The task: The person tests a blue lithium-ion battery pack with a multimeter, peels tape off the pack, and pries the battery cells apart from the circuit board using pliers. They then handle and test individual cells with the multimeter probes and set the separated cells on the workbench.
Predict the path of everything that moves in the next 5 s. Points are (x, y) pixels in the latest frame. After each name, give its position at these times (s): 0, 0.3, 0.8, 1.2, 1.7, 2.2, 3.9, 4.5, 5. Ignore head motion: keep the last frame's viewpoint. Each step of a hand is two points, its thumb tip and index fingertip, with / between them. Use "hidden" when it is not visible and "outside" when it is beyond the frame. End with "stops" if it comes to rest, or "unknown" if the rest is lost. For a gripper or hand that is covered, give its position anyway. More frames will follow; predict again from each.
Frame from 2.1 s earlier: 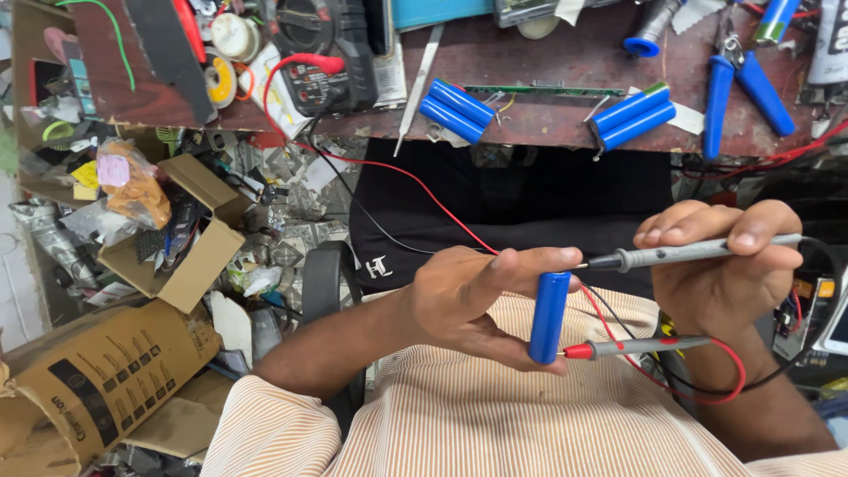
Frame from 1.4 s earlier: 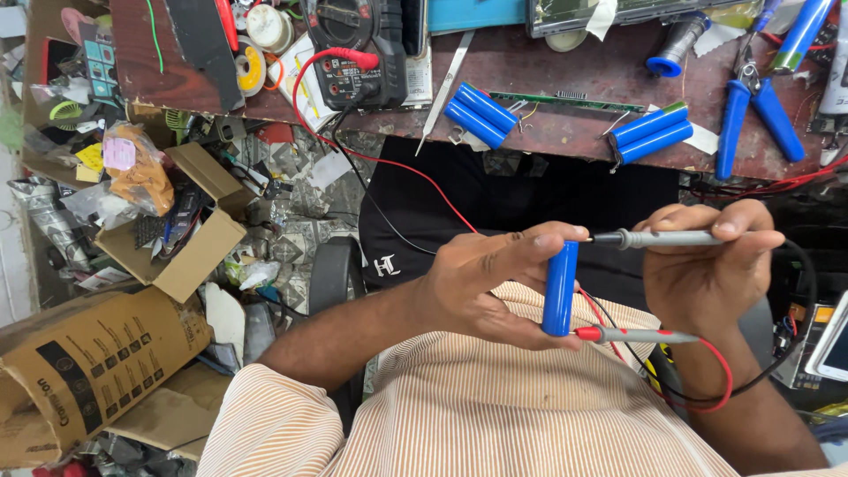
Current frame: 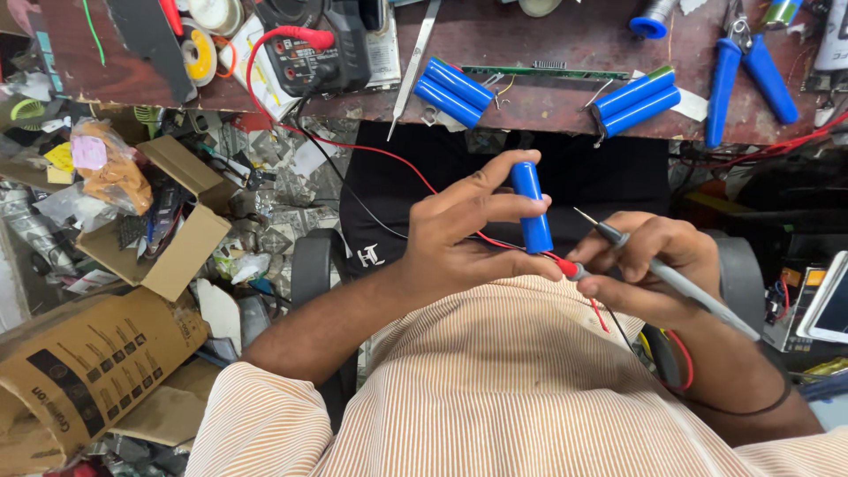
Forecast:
plain blue battery cell: (531, 208) (532, 205) (548, 264) (562, 299) (564, 298) (568, 303) hidden hidden hidden
gray multimeter probe with red tip: (580, 274) (579, 272) (599, 308) (595, 310) (578, 313) hidden (650, 193) (728, 174) (744, 145)
gray multimeter probe with black tip: (676, 281) (672, 280) (688, 277) (711, 261) (722, 246) (720, 245) (695, 265) (740, 262) (744, 248)
left hand: (548, 281)/(537, 204) (547, 270)/(541, 194) (549, 321)/(507, 263) (565, 351)/(528, 309) (560, 341)/(562, 313) (565, 347)/(541, 305) unknown
right hand: (589, 282)/(631, 269) (583, 276)/(624, 265) (661, 266)/(647, 235) (674, 270)/(627, 254) (666, 262)/(615, 251) (683, 265)/(624, 260) (622, 192)/(661, 212) (704, 179)/(735, 195) (717, 160)/(742, 170)

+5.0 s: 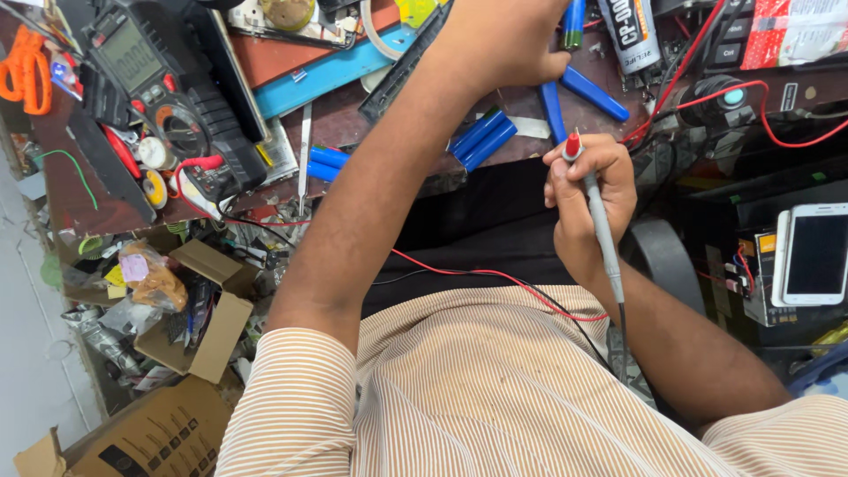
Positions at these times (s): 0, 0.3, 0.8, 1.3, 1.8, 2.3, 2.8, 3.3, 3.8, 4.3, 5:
blue battery cell with green end: (574, 21) (544, 55) (476, 130) (450, 170) (460, 262) (460, 278) (460, 257) (462, 244) (456, 244) (451, 239) (453, 201)
gray multimeter probe with red tip: (572, 148) (571, 147) (545, 187) (491, 233) (468, 302) (445, 323) (445, 312) (447, 302) (438, 304) (436, 302) (501, 255)
gray multimeter probe with black tip: (604, 236) (602, 235) (590, 273) (561, 299) (621, 280) (612, 245) (613, 226) (606, 207) (603, 208) (593, 211) (579, 291)
right hand: (559, 166)/(577, 170) (562, 162)/(577, 166) (535, 202)/(557, 204) (489, 252)/(506, 250) (560, 241)/(545, 232) (558, 239)/(555, 241) (564, 217)/(564, 226) (563, 202)/(557, 208) (562, 198)/(557, 204) (559, 190)/(544, 192) (503, 261)/(537, 245)

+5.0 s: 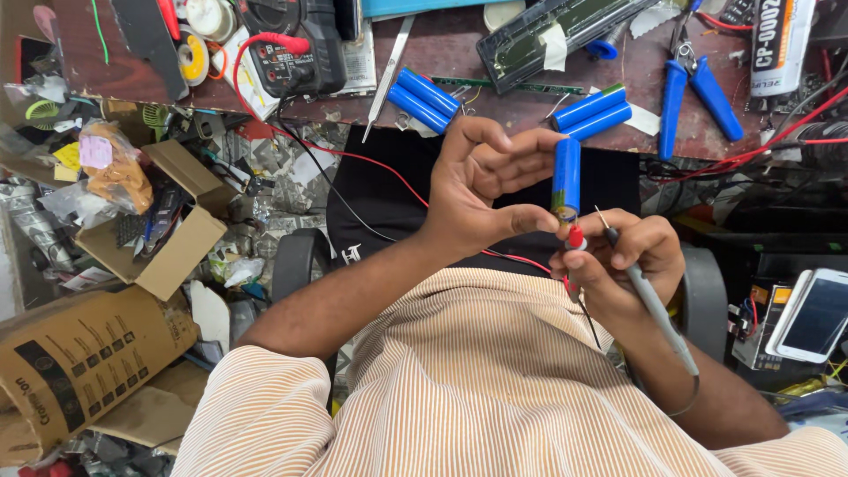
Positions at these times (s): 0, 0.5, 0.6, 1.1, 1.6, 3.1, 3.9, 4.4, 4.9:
blue battery cell with green end: (566, 178) (561, 176) (560, 176) (558, 237) (540, 260) (547, 193) (600, 29) outside outside
gray multimeter probe with red tip: (575, 248) (565, 255) (563, 256) (541, 289) (514, 309) (513, 261) (600, 196) (581, 203) (560, 208)
gray multimeter probe with black tip: (655, 305) (650, 305) (648, 308) (720, 303) (704, 269) (697, 225) (651, 285) (638, 286) (609, 306)
long black battery pack casing: (576, 23) (576, 23) (576, 23) (576, 23) (576, 23) (576, 23) (576, 23) outside hidden
left hand: (542, 221)/(510, 146) (544, 223)/(505, 139) (545, 222)/(506, 141) (535, 279)/(515, 188) (513, 278)/(518, 192) (513, 228)/(496, 155) unknown
right hand: (576, 255)/(619, 248) (567, 254)/(606, 248) (563, 255)/(603, 247) (692, 241)/(662, 229) (635, 249)/(641, 244) (656, 196)/(629, 201) (589, 204)/(618, 228) (569, 209)/(603, 231) (552, 222)/(587, 242)

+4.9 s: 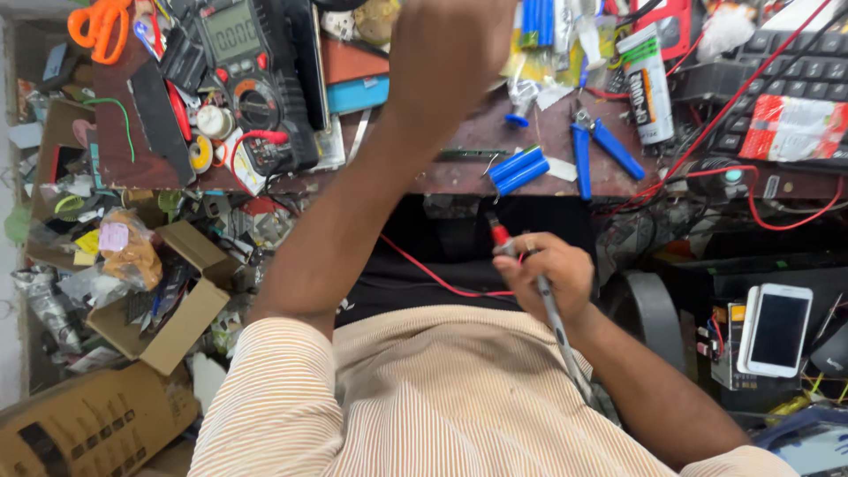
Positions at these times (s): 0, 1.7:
right hand: (501, 259)/(530, 273) (483, 271)/(528, 204)

